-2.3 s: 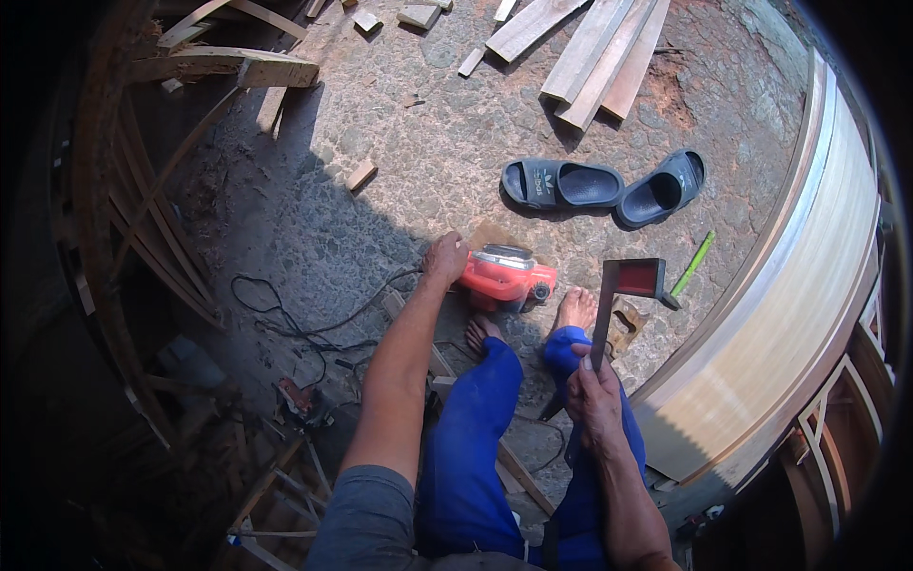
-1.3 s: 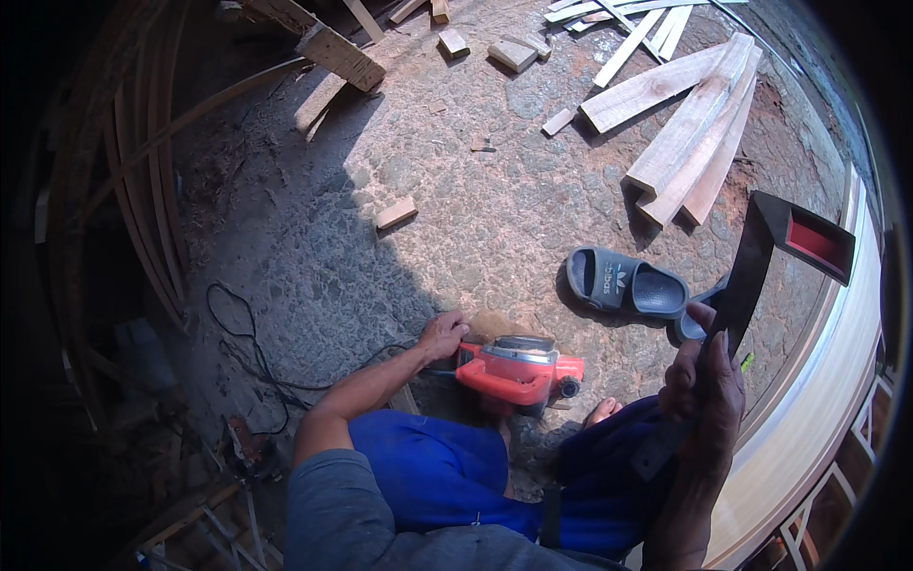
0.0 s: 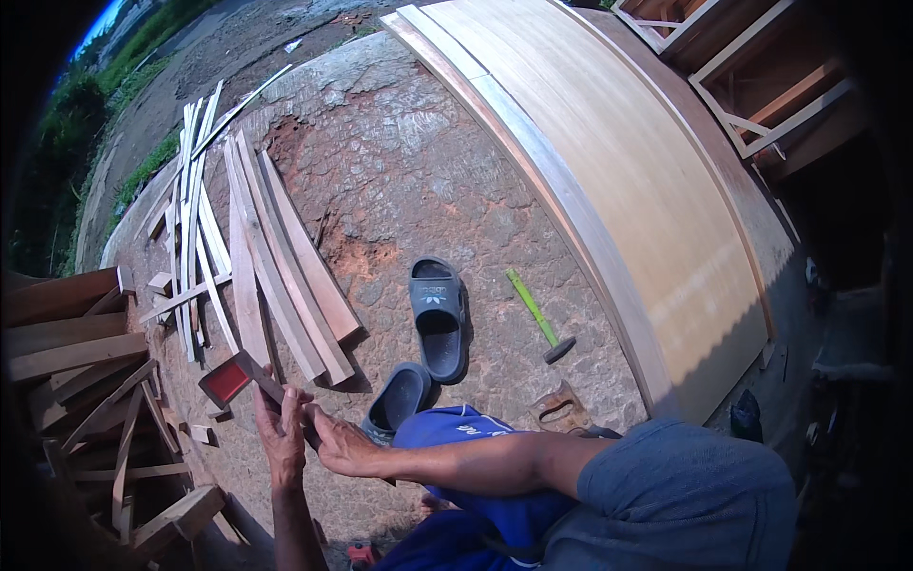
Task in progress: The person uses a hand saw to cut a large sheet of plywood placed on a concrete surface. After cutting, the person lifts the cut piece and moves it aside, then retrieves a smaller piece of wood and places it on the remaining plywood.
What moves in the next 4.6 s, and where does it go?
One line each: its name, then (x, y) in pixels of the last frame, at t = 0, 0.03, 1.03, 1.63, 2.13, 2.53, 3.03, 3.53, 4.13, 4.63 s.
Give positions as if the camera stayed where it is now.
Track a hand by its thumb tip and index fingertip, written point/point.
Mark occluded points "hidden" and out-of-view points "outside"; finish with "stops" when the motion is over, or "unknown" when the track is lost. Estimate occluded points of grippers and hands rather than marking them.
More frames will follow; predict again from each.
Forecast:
steel try square with red handle: (250, 371) (246, 358) (680, 394) (619, 438) (617, 445) (617, 445) (617, 445) (609, 431) (671, 436) (692, 423)
pale wooden plank: hidden hidden (606, 563) (606, 563) outside (651, 542) (710, 417) (670, 357) (678, 395) (674, 381)
left hand: (287, 390)/(270, 366) (284, 379)/(267, 355) (671, 369)/(699, 369) (630, 331)/(644, 332) (688, 418)/(697, 424) (663, 473)/(674, 480) (691, 404)/(702, 406) (642, 350)/(670, 367) (644, 402)/(678, 402) (648, 430)/(681, 433)
right hand: (310, 441)/(308, 413) (310, 437)/(306, 404) (651, 396)/(653, 392) (594, 460)/(598, 461) (552, 566)/outside (589, 547)/(610, 555) (677, 480)/(697, 471) (600, 455)/(612, 455) (657, 455)/(655, 453) (671, 445)/(669, 447)

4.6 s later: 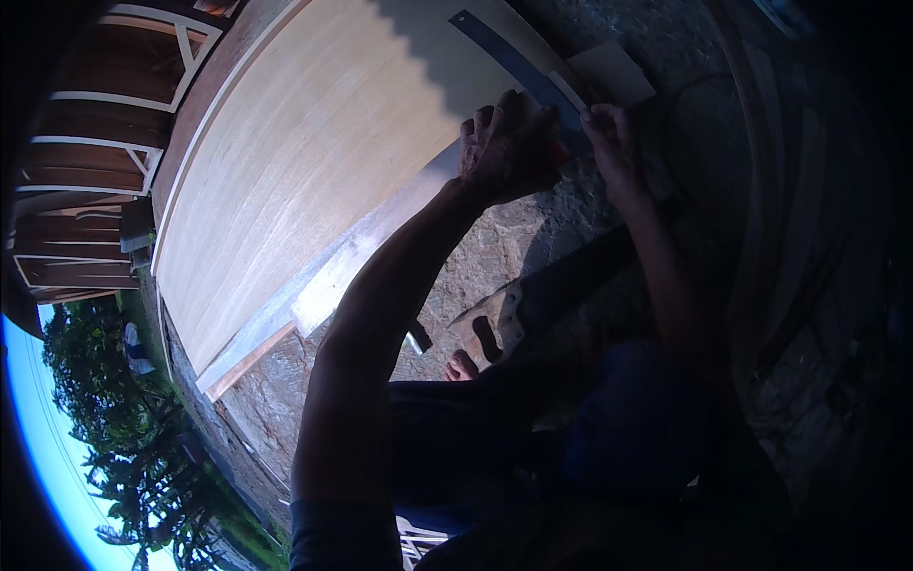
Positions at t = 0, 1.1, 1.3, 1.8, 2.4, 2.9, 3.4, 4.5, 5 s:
steel try square with red handle: (535, 83) (530, 83) (529, 79) (524, 69) (525, 70) (627, 88) (565, 105) (565, 87) (558, 73)
pale wooden plank: (421, 200) (462, 170) (454, 167) (442, 177) (437, 182) (414, 174) (447, 183) (457, 169) (441, 176)
green pencil: hidden hidden (620, 145) (562, 91) (603, 129) hidden hidden hidden (613, 117)
left hand: (547, 179)/(554, 110) (546, 174)/(555, 109) (548, 174)/(558, 110) (552, 163)/(559, 111) (550, 166)/(557, 108) (486, 182)/(463, 99) (524, 163)/(526, 113) (567, 163)/(580, 115) (569, 163)/(587, 115)
right hand: (583, 122)/(592, 115) (674, 260)/(681, 229) (630, 173)/(627, 149) (575, 98)/(558, 88) (601, 149)/(601, 132) (644, 138)/(643, 124) (584, 156)/(584, 138) (585, 138)/(576, 123) (616, 146)/(619, 119)

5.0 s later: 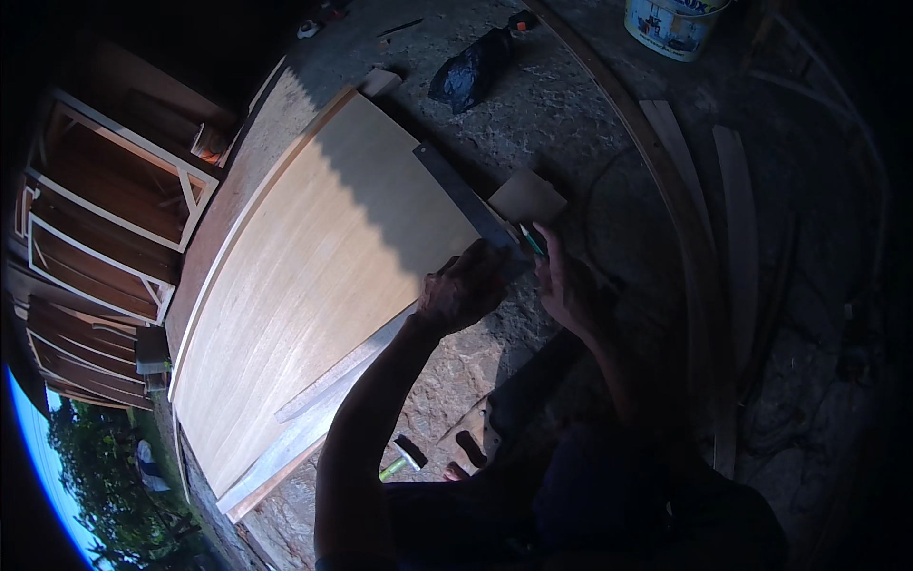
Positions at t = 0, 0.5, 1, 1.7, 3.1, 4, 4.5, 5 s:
steel try square with red handle: (482, 217) (487, 215) (541, 232) (652, 318) hidden hidden hidden hidden
pale wooden plank: (399, 325) (401, 324) (401, 325) (393, 333) (409, 325) (416, 312) (413, 319) (412, 310)
hand saw with wooden handle: (528, 383) (528, 383) (528, 383) (528, 383) (670, 207) (591, 229) (613, 273) (614, 275)
left hand: (505, 291)/(510, 247) (506, 290)/(509, 247) (506, 288)/(498, 233) (492, 269)/(481, 249) (505, 267)/(490, 251) (520, 250)/(505, 228) (517, 258)/(495, 242) (518, 243)/(501, 213)
right hand: (540, 265)/(538, 241) (545, 271)/(528, 238) (574, 262)/(574, 255) (589, 373)/(583, 355) (747, 224)/(740, 129) (662, 358)/(674, 319) (662, 378)/(676, 332) (660, 384)/(678, 340)

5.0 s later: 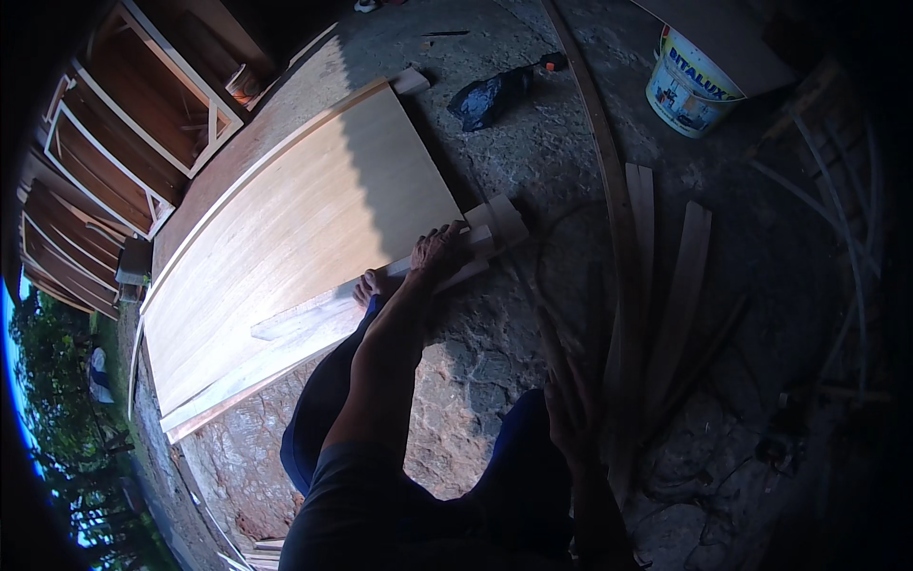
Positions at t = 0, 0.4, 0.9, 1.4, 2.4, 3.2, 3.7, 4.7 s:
hand saw with wooden handle: (534, 300) (521, 302) (521, 299) (519, 291) (527, 322) (498, 240) (497, 229) (497, 237)
right hand: (546, 392)/(567, 361) (539, 400)/(559, 369) (535, 394)/(551, 363) (535, 386)/(548, 354) (561, 450)/(571, 424) (506, 301)/(519, 268) (506, 295)/(510, 270) (507, 300)/(521, 265)

